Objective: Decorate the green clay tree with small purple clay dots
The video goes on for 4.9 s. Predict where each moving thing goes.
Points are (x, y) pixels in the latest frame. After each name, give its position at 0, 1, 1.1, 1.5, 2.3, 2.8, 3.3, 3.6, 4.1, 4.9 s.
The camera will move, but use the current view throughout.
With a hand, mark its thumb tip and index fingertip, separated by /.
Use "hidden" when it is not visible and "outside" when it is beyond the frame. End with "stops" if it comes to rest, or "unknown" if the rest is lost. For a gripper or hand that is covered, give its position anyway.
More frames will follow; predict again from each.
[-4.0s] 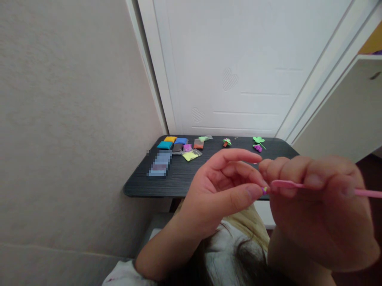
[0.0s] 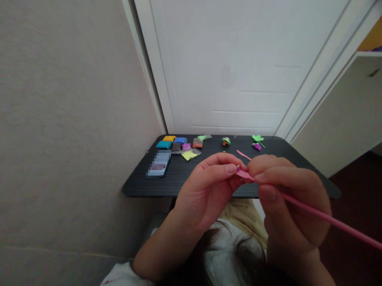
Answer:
pink sculpting tool: hidden hidden (305, 180) (247, 172) (242, 168) stops
small purple clay dot with yellow stem: (239, 168) (231, 163) (228, 159) (233, 170) (246, 197) (252, 197) (249, 191) (248, 182) (248, 175) (248, 177)
left hand: (235, 169)/(240, 164) (230, 167)/(228, 152) (226, 164)/(224, 151) (222, 159)/(221, 151) (251, 212)/(244, 177) (250, 202)/(248, 178) (248, 189)/(246, 174) (244, 179)/(243, 169) (244, 174)/(243, 164) (246, 178)/(244, 164)

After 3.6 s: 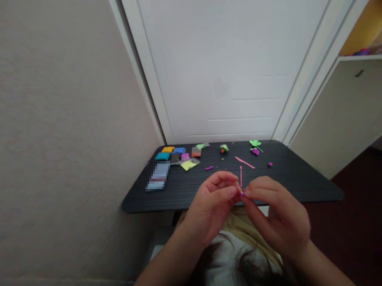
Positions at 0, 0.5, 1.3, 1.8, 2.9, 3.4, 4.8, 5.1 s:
small purple clay dot with yellow stem: (242, 194) (243, 185) (243, 188) (243, 190) hidden hidden hidden hidden
left hand: (238, 191)/(236, 181) (239, 185)/(237, 175) (240, 189)/(238, 175) (241, 189)/(239, 176) (200, 176)/(200, 166) (197, 177)/(195, 176) (199, 166)/(202, 168) (216, 151)/(217, 151)
right hand: (245, 203)/(244, 197) (245, 195)/(245, 188) (245, 198)/(244, 191) (246, 199)/(245, 192) (259, 175)/(259, 174) (258, 175)/(256, 174) (260, 175)/(258, 175) (261, 175)/(259, 174)

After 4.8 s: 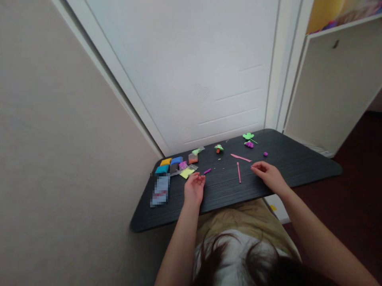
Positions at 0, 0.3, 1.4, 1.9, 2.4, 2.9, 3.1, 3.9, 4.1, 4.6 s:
small purple clay dot with yellow stem: hidden hidden hidden (252, 155) (220, 211) (224, 207) (226, 205) (222, 202) (223, 202) (221, 211)
green clay tree with purple dots: (219, 149) (219, 149) (220, 141) (224, 164) (226, 201) (232, 199) (232, 199) (231, 199) (229, 196) (224, 191)
left hand: (194, 172)/(198, 173) (208, 153)/(210, 154) (222, 144)/(222, 143) (215, 179)/(213, 165) (206, 222)/(198, 200) (212, 220)/(205, 200) (211, 220)/(205, 200) (213, 220)/(205, 198) (212, 220)/(203, 196) (209, 213)/(197, 192)
right hand: (253, 168)/(253, 168) (254, 167)/(253, 167) (255, 167)/(254, 167) (253, 166)/(252, 158) (233, 222)/(211, 213) unknown

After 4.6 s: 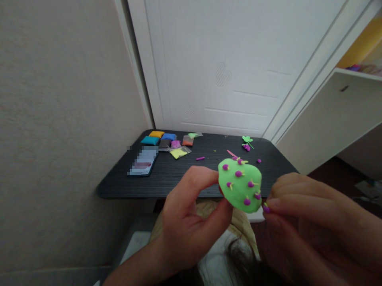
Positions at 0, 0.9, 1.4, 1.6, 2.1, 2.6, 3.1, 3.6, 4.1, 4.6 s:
small purple clay dot with yellow stem: (267, 209) (267, 195) (266, 195) (267, 196) (267, 197) (267, 198) (268, 197) (266, 195) (260, 192) (266, 198)
green clay tree with purple dots: (240, 185) (243, 193) (242, 191) (243, 191) (243, 191) (244, 192) (245, 191) (244, 191) (245, 194) (248, 199)
left hand: (227, 204)/(230, 178) (230, 209)/(233, 185) (229, 207)/(232, 185) (229, 208)/(232, 184) (227, 209)/(232, 185) (228, 208)/(232, 186) (229, 209)/(235, 188) (230, 209)/(241, 188) (239, 205)/(242, 185) (235, 211)/(242, 186)
right hand: (271, 230)/(268, 211) (270, 210)/(272, 197) (268, 208)/(268, 197) (268, 209)/(268, 197) (269, 212)/(272, 201) (270, 214)/(274, 204) (276, 209)/(272, 200) (270, 208)/(269, 202) (277, 208)/(281, 195) (281, 213)/(287, 212)

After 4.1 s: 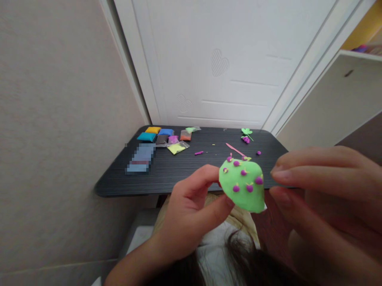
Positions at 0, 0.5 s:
small purple clay dot with yellow stem: (259, 181) (265, 187)
left hand: (236, 197)/(239, 175) (232, 204)/(238, 176)
right hand: (278, 199)/(283, 182) (283, 204)/(291, 202)

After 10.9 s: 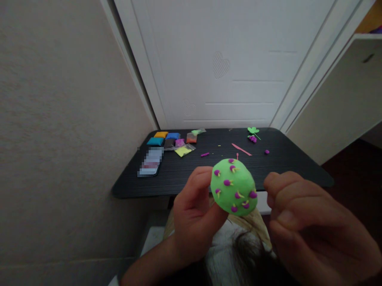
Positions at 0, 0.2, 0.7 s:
right hand: (263, 223)/(279, 226) (265, 220)/(279, 226) (268, 216)/(284, 221)

